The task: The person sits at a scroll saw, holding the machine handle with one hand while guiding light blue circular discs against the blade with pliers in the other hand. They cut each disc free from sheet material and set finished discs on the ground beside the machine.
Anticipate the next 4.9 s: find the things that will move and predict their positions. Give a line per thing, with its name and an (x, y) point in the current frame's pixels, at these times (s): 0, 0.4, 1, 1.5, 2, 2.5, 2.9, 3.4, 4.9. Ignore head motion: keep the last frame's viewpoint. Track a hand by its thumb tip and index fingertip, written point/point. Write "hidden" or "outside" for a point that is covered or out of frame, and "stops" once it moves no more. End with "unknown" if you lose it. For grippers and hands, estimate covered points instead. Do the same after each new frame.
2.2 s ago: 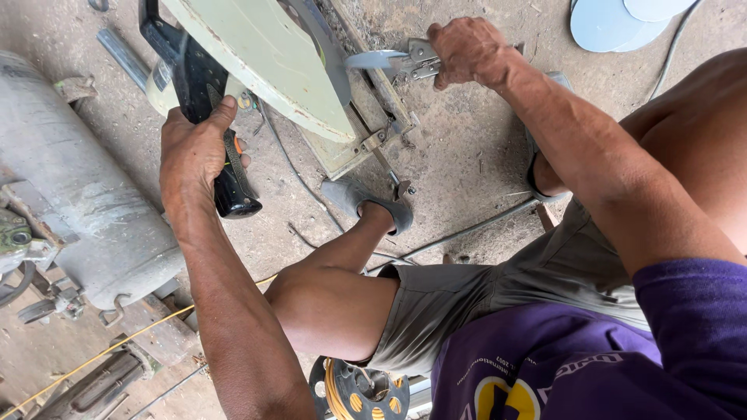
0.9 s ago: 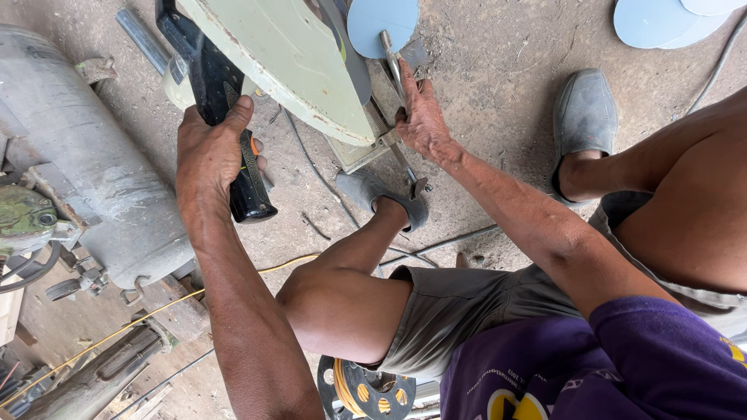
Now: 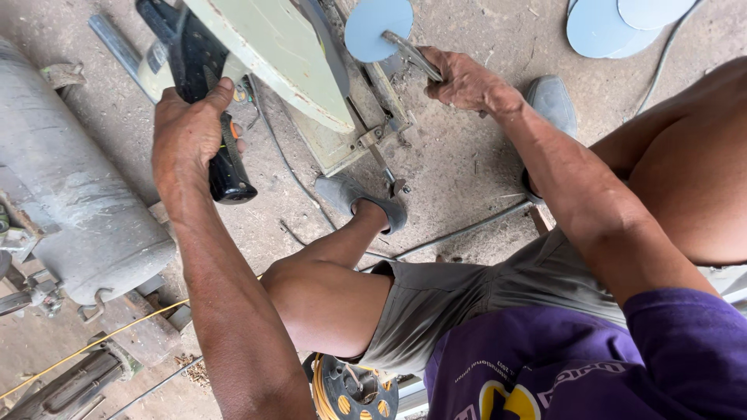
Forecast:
light blue metal disc: (378, 28) (369, 36) outside outside (371, 50) (358, 60) (354, 68) (355, 71) (395, 35)
steel locking pliers: (425, 64) (420, 66) outside outside (405, 120) (384, 109) (410, 124) (409, 118) (431, 93)
pale green chop saw with black handle: (271, 63) (269, 63) (257, 49) (252, 24) (275, 62) (273, 58) (272, 60) (275, 73) (272, 76)
left hand: (229, 81)/(214, 93) (232, 81)/(215, 95) (218, 44)/(217, 89) (216, 44)/(206, 85) (231, 83)/(204, 88) stops
right hand: (429, 94)/(414, 56) (422, 89)/(405, 70) (658, 0)/outside outside (397, 133)/(405, 105) (376, 126)/(383, 107) (404, 146)/(403, 126) (401, 145)/(406, 122) (421, 96)/(413, 86)

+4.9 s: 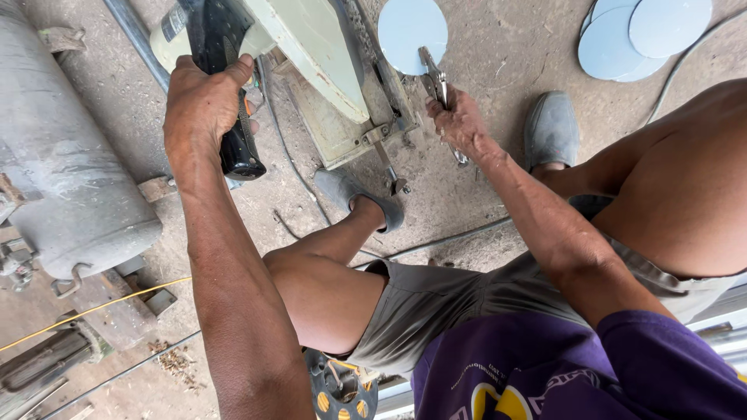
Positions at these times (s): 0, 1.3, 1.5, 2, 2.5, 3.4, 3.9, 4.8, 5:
light blue metal disc: (412, 35) (391, 41) (375, 58) (379, 41) (390, 88) outside outside (376, 63) (376, 72)
steel locking pliers: (441, 97) (428, 101) (417, 110) (416, 112) (435, 116) outside (588, 98) (405, 114) (413, 119)
pale green chop saw with black handle: (289, 58) (285, 43) (287, 46) (285, 53) (289, 59) (279, 10) (273, 19) (295, 54) (294, 54)
left hand: (246, 61)/(223, 69) (250, 62)/(226, 69) (250, 63)/(228, 70) (249, 61)/(224, 67) (249, 60)/(224, 68) (231, 23)/(242, 66) (242, 45)/(215, 69) (246, 60)/(235, 73) (246, 59)/(233, 74)
right hand: (431, 99)/(424, 88) (415, 118)/(420, 93) (404, 126)/(412, 104) (409, 127)/(410, 118) (430, 140)/(433, 128) outside (564, 126)/(551, 106) (391, 126)/(397, 112) (408, 131)/(408, 121)

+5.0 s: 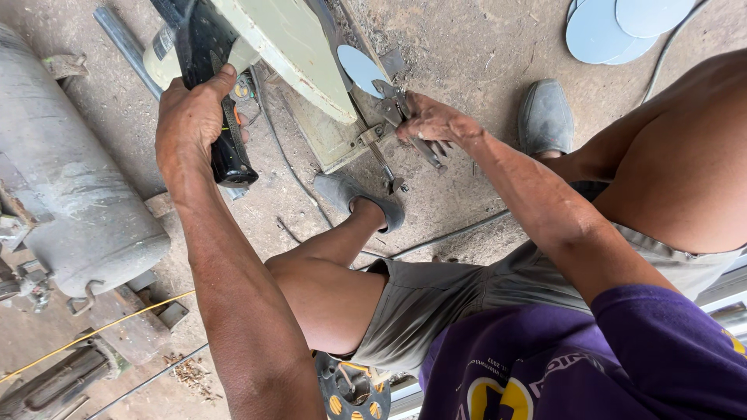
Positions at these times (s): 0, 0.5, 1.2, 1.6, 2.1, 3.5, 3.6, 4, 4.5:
light blue metal disc: (363, 72) (389, 65) (365, 86) (361, 60) (360, 44) (403, 4) outside (401, 6) (373, 26)
steel locking pliers: (404, 117) (452, 120) (420, 128) (397, 103) (383, 94) (480, 90) (483, 88) (475, 86) (403, 80)
pale green chop saw with black handle: (278, 61) (272, 55) (276, 65) (274, 44) (272, 43) (256, 44) (256, 41) (261, 45) (270, 55)
left hand: (231, 68)/(220, 84) (232, 61)/(225, 82) (227, 68)/(218, 85) (233, 66)/(222, 81) (231, 68)/(220, 84) (232, 49)/(230, 79) (233, 47)/(226, 79) (235, 53)/(220, 84) (227, 64)/(218, 82)
right hand: (399, 129)/(399, 119) (446, 133)/(442, 124) (438, 129)/(406, 117) (390, 119)/(379, 101) (376, 109)/(384, 93) (491, 102)/(468, 93) (498, 102)/(474, 92) (466, 104)/(462, 86) (397, 104)/(394, 78)

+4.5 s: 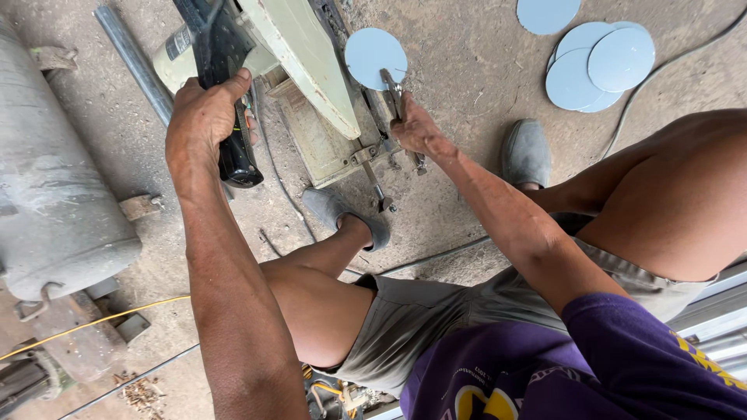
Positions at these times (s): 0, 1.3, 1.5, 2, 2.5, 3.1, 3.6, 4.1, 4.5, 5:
light blue metal disc: (376, 58) (381, 68) (372, 54) (373, 61) (381, 80) (401, 38) (430, 22) (398, 56) (380, 65) (369, 57)
steel locking pliers: (399, 110) (420, 110) (399, 105) (404, 109) (437, 96) (429, 110) (438, 113) (427, 123) (397, 120) (378, 110)
pale green chop saw with black handle: (282, 72) (284, 70) (283, 73) (285, 75) (285, 77) (280, 61) (278, 45) (282, 66) stops
right hand: (392, 130)/(391, 107) (410, 124)/(403, 109) (397, 110)/(396, 85) (400, 122)/(401, 98) (441, 119)/(427, 99) (418, 129)/(424, 112) (422, 124)/(427, 119) (413, 136)/(414, 107) (386, 130)/(391, 91) (377, 140)/(382, 88)

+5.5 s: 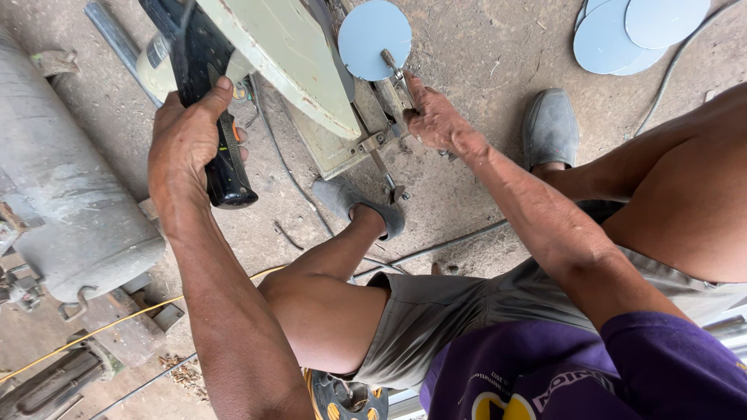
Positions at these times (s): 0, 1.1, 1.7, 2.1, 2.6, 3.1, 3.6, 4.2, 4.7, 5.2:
light blue metal disc: (375, 40) outside (390, 48) (361, 59) (366, 70) (381, 82) (414, 24) (402, 25) (431, 64) (442, 41)
steel locking pliers: (405, 91) (505, 91) (428, 109) (387, 114) (392, 125) (450, 121) (480, 112) (494, 133) (504, 156) (511, 149)
pale green chop saw with black handle: (273, 68) (257, 45) (266, 69) (269, 57) (275, 58) (273, 56) (259, 38) (251, 41) stops
left hand: (228, 81)/(218, 96) (227, 72)/(223, 93) (225, 74)/(215, 91) (227, 77)/(216, 93) (224, 81)/(212, 95) (227, 78)/(216, 94) (221, 73)/(216, 93) (328, 52)/outside (402, 76)/(414, 30) (434, 88)/(433, 68)
right hand: (405, 111)/(404, 81) (520, 103)/(497, 98) (418, 130)/(425, 113) (379, 136)/(387, 119) (386, 146)/(392, 129) (451, 147)/(445, 130) (490, 135)/(476, 122) (505, 175)/(489, 144) (508, 197)/(498, 165) (510, 183)/(505, 160)

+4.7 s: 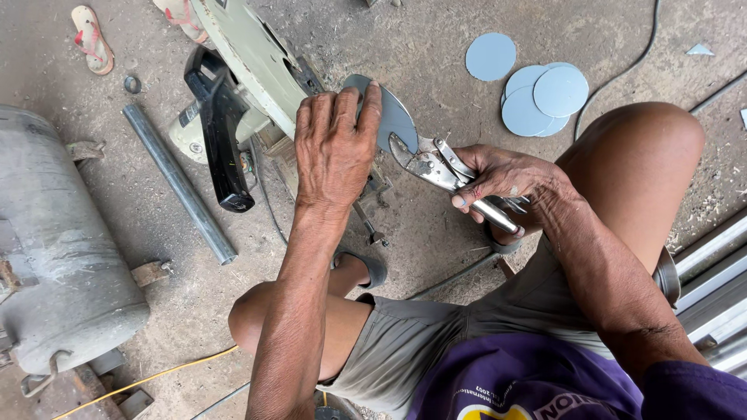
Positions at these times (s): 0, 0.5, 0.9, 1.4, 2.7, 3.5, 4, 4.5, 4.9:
light blue metal disc: (388, 117) (394, 104) (397, 101) (397, 95) (411, 92) (354, 133) (343, 131) (347, 138) (349, 118)
steel locking pliers: (448, 177) (454, 175) (458, 173) (457, 170) (455, 161) (367, 178) (359, 176) (373, 178) (363, 165)
pale green chop saw with black handle: (264, 107) (264, 107) (264, 107) (264, 107) (270, 122) (271, 133) stops
left hand: (366, 117)/(370, 85) (389, 128)/(387, 114) (407, 126)/(406, 127) (409, 122)/(404, 114) (389, 193)/(381, 200) (243, 162)/(212, 149) (249, 157)/(222, 143) stops
right hand: (455, 205)/(447, 188) (457, 198)/(452, 186) (452, 194)/(451, 177) (449, 192)/(449, 173) (452, 175)/(451, 169) (354, 192)/(358, 175) (347, 191)/(353, 176) (393, 200)/(365, 173) (360, 190)/(374, 154)

